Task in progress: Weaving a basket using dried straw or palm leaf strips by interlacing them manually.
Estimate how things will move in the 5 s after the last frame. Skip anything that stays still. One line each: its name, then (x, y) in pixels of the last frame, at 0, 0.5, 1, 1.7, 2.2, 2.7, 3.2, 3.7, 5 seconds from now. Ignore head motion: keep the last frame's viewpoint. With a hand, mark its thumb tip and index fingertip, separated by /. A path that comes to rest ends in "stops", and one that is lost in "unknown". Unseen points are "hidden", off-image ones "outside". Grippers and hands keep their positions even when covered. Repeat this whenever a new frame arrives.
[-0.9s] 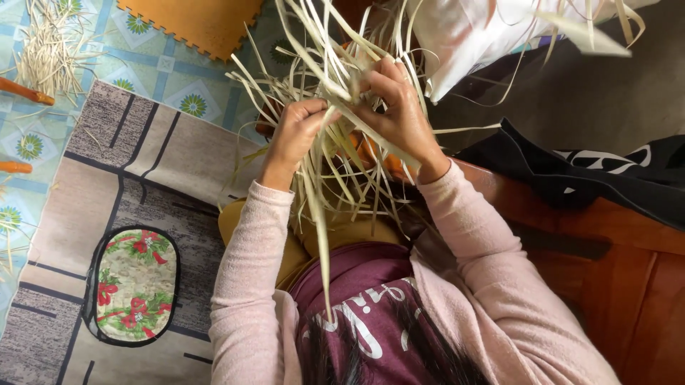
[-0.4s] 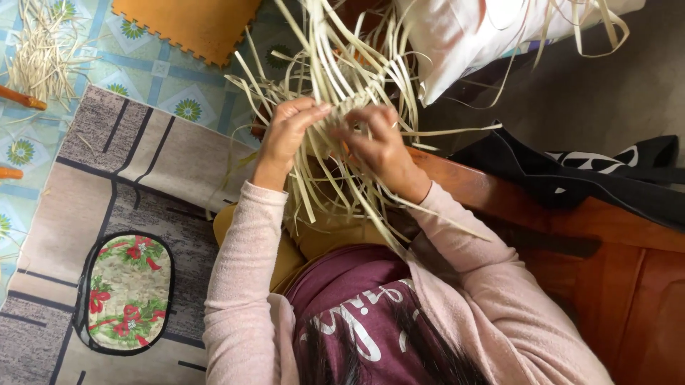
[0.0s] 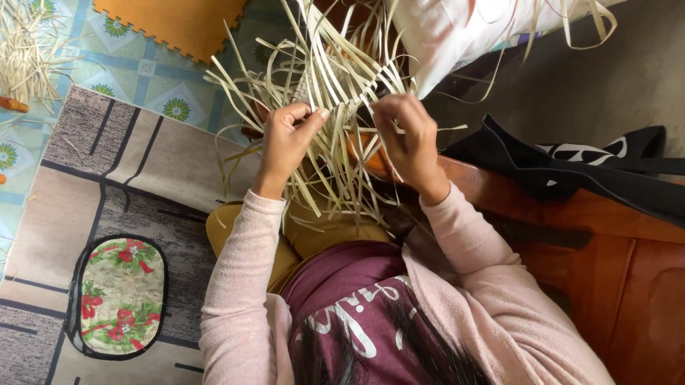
partly woven palm-leaf basket: (330, 90) (333, 96) (339, 96) (314, 93) (310, 100) (307, 96) (314, 93) (310, 95) (327, 100)
left hand: (327, 115)/(324, 132) (340, 124)/(317, 148) (347, 135)/(336, 138) (306, 104)/(299, 128) (300, 114)/(292, 95) (287, 128)/(284, 116) (309, 133)/(308, 141) (310, 134)/(312, 134) (318, 140)/(318, 146)
right hand: (374, 114)/(371, 110) (375, 110)/(394, 117) (306, 124)/(316, 131) (341, 116)/(341, 111) (332, 116)/(336, 117) (344, 111)/(345, 110) (352, 116)/(342, 111) (346, 105)/(347, 106) (333, 169)/(329, 169)

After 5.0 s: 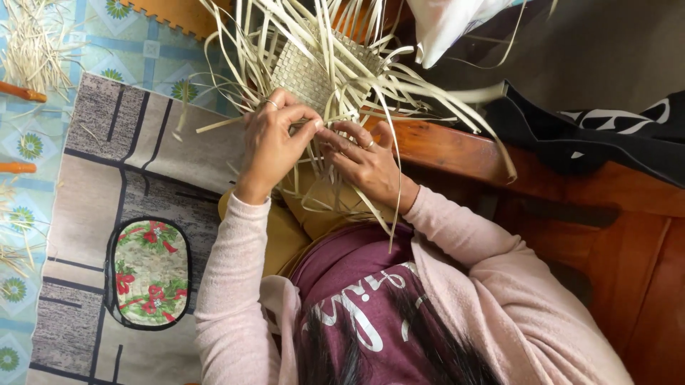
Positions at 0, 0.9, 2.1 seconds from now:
partly woven palm-leaf basket: (321, 77) (342, 73) (320, 79)
left hand: (314, 121)/(316, 127) (341, 109)/(340, 117) (328, 121)/(329, 127)
right hand: (330, 152)/(327, 153) (342, 144)/(348, 144) (332, 142)/(331, 138)

